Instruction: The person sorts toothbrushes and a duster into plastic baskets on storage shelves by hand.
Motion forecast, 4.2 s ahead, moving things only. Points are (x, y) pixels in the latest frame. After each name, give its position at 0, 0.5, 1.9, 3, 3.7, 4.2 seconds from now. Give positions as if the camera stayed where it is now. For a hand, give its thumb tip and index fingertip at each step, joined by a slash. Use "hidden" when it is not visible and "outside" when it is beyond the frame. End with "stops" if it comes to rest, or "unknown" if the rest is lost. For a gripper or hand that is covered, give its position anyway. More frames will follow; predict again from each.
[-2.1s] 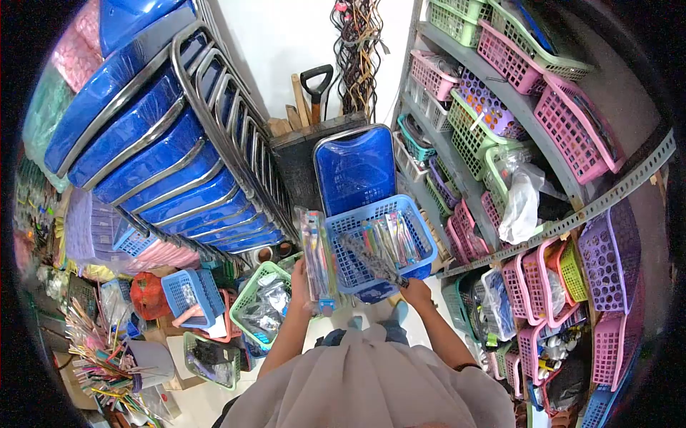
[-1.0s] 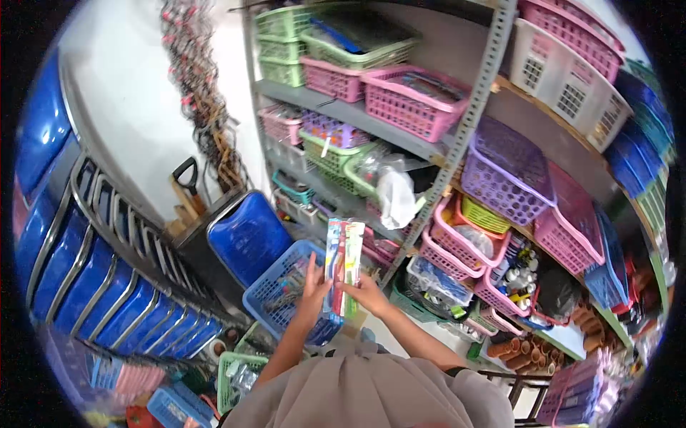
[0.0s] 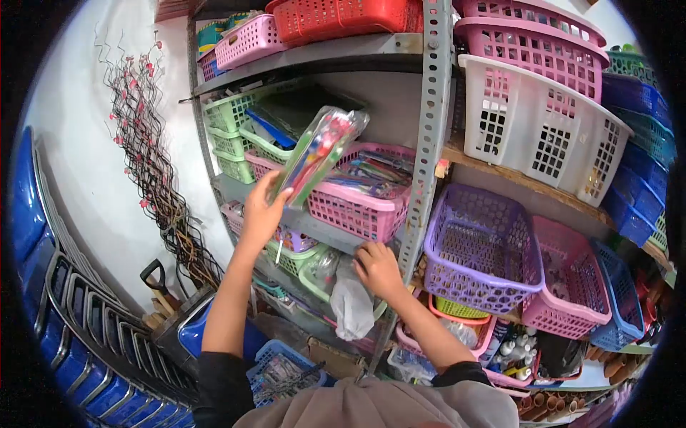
bunch of red, blue and green toothbrush packs: (317, 156) (376, 130) (382, 172) (370, 168) hidden hidden
grey fluffy duster: (292, 381) (292, 381) (292, 381) (292, 381) (292, 381) (290, 398)
left hand: (290, 191)/(286, 173) (353, 144)/(356, 131) (370, 176)/(369, 170) (276, 302)/(280, 298) (267, 410)/(268, 408) (281, 412)/(282, 412)
right hand: (359, 264)/(361, 256) (360, 255)/(364, 247) (359, 252)/(363, 246) (319, 292)/(321, 285) (304, 385)/(300, 377) (311, 386)/(309, 379)

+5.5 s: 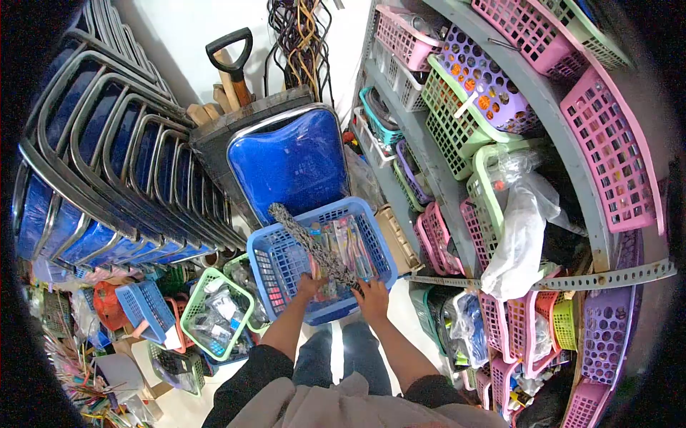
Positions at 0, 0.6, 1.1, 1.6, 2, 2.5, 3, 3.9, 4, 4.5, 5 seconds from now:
grey fluffy duster: (316, 249) (337, 248) (351, 222) (407, 201) (416, 210) (397, 229) (366, 234) (380, 214) (353, 238) (368, 228) (356, 241)
bunch of neon and pink toothbrush packs: (317, 262) (273, 286) (323, 318) (341, 359) (349, 374) (350, 348) (347, 360) (350, 364) (348, 338) (363, 313) (394, 275)
left hand: (325, 280)/(313, 277) (293, 308)/(284, 298) (312, 353)/(313, 320) (323, 377)/(328, 344) (326, 389)/(331, 358) (328, 367)/(336, 336) (325, 375)/(333, 348) (327, 388)/(338, 336) (317, 361)/(323, 320) (320, 311)/(353, 307) (352, 279)/(395, 277)
right hand: (354, 290)/(361, 279) (366, 322)/(374, 312) (414, 325)/(429, 310) (426, 346)/(443, 331) (435, 348)/(449, 337) (438, 367)/(456, 349) (425, 374)/(439, 361) (426, 362)/(442, 357) (417, 373)/(436, 368) (408, 365)/(425, 363) (433, 347)/(451, 338)

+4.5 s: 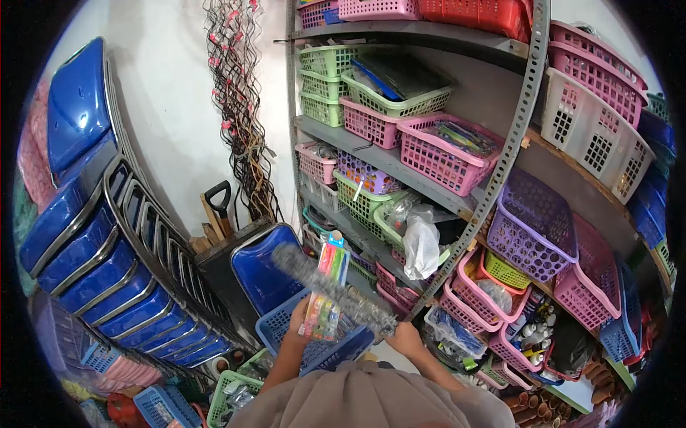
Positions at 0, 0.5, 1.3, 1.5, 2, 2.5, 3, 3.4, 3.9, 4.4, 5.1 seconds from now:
grey fluffy duster: (336, 292) (335, 297) (342, 272) (321, 300) (301, 322) (347, 269) (329, 296) (340, 280) (326, 295) (309, 298) (321, 283)
bunch of neon and pink toothbrush packs: (327, 287) (331, 264) (317, 263) (301, 269) (281, 279) (311, 295) (326, 303) (323, 299) (324, 280) (310, 270) (264, 311)
left hand: (308, 294)/(324, 292) (316, 273)/(335, 267) (317, 260)/(319, 267) (292, 278)/(308, 264) (278, 292)/(288, 288) (317, 309)/(304, 291) (320, 316)/(312, 290) (298, 299)/(315, 294) (302, 279)/(323, 269) (293, 273)/(308, 261) (252, 316)/(257, 300)
right hand: (383, 336)/(397, 335) (393, 320)/(405, 312) (390, 307)/(398, 303) (378, 323)/(389, 313) (364, 340)/(373, 331) (390, 319)/(400, 314) (390, 331)/(400, 320) (386, 328)/(402, 325) (389, 321)/(403, 314) (375, 320)/(384, 312) (348, 324)/(361, 321)

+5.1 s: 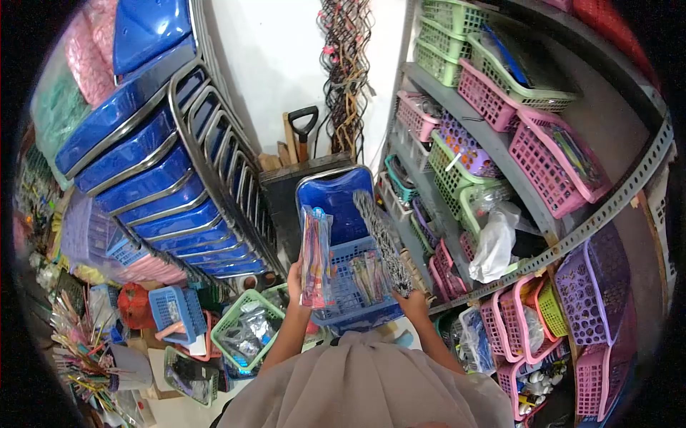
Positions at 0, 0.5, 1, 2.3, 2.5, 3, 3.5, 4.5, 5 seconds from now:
grey fluffy duster: (384, 244) (343, 288) (347, 289) hidden hidden hidden hidden hidden hidden
bunch of neon and pink toothbrush packs: (315, 258) (290, 280) (312, 279) (575, 129) (592, 133) (576, 154) (571, 156) (578, 155) (581, 159)
left hand: (301, 260)/(312, 244) (273, 282)/(290, 269) (296, 286)/(312, 277) (556, 133)/(558, 115) (576, 128)/(583, 117) (568, 145)/(577, 139) (562, 149)/(566, 145) (565, 150)/(573, 146) (568, 148)/(577, 146)
right hand: (392, 296)/(405, 297) (371, 307)/(374, 299) (351, 296)/(355, 292) (538, 230)/(544, 222) (532, 230)/(544, 213) (534, 230)/(542, 218) (530, 230)/(538, 224) stops

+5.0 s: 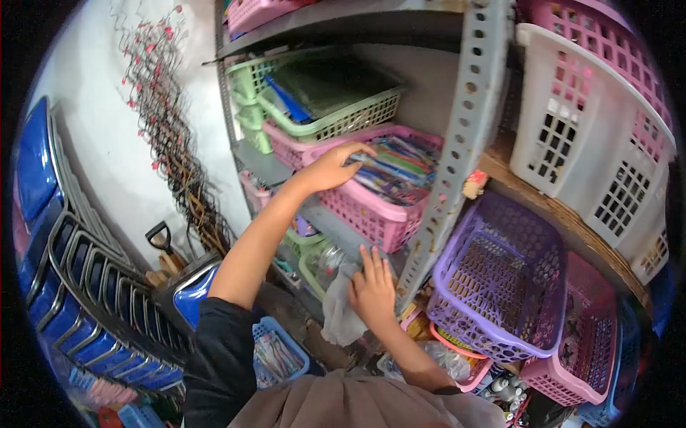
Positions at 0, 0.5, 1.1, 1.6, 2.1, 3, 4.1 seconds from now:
grey fluffy duster: hidden hidden (242, 374) (251, 368) (279, 332) (286, 331) (236, 346)
bunch of white multicolour toothbrush packs: (274, 355) (274, 355) (274, 355) (274, 355) (273, 357) (273, 355) (219, 346)
left hand: (360, 168)/(374, 157) (250, 335)/(256, 325) (238, 386)/(241, 382) (257, 388)/(260, 386) (278, 376)/(278, 373) (280, 367)/(278, 370) (210, 373)/(214, 363)
right hand: (352, 282)/(360, 278) (343, 276)/(349, 276) (269, 384)/(273, 378) (284, 392)/(296, 390) (281, 371)/(285, 375) (283, 366)/(285, 371) (283, 384)/(303, 382)

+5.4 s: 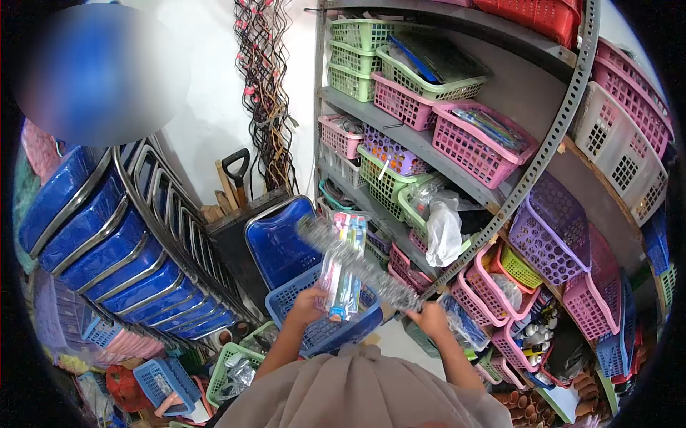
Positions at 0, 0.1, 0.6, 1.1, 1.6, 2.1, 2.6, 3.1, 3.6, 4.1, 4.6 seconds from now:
grey fluffy duster: (360, 269) (349, 279) (338, 287) (356, 261) (361, 304) (362, 311) (359, 313) (363, 307) (360, 324) (380, 272) (377, 284)
bunch of white multicolour toothbrush packs: (344, 265) (338, 262) (334, 261) (336, 265) (354, 283) (349, 305) (351, 299) (368, 290) (366, 292) (381, 313) (383, 307)
left hand: (322, 290)/(333, 276) (313, 284)/(329, 274) (305, 268)/(323, 267) (311, 275)/(327, 272) (325, 302)/(341, 293) (324, 327)/(337, 312) (324, 322)/(337, 306) (353, 308)/(355, 291) (355, 314)/(364, 297) (377, 303)/(369, 295) (379, 309)/(372, 298)
right hand: (406, 312)/(424, 312) (403, 317)/(420, 314) (396, 322)/(407, 308) (405, 302)/(416, 292) (427, 316)/(427, 303) (428, 313)/(425, 302) (425, 320)/(424, 309) (427, 320)/(427, 309) (425, 319)/(425, 311) (435, 302)/(436, 294) (437, 305)/(437, 295)

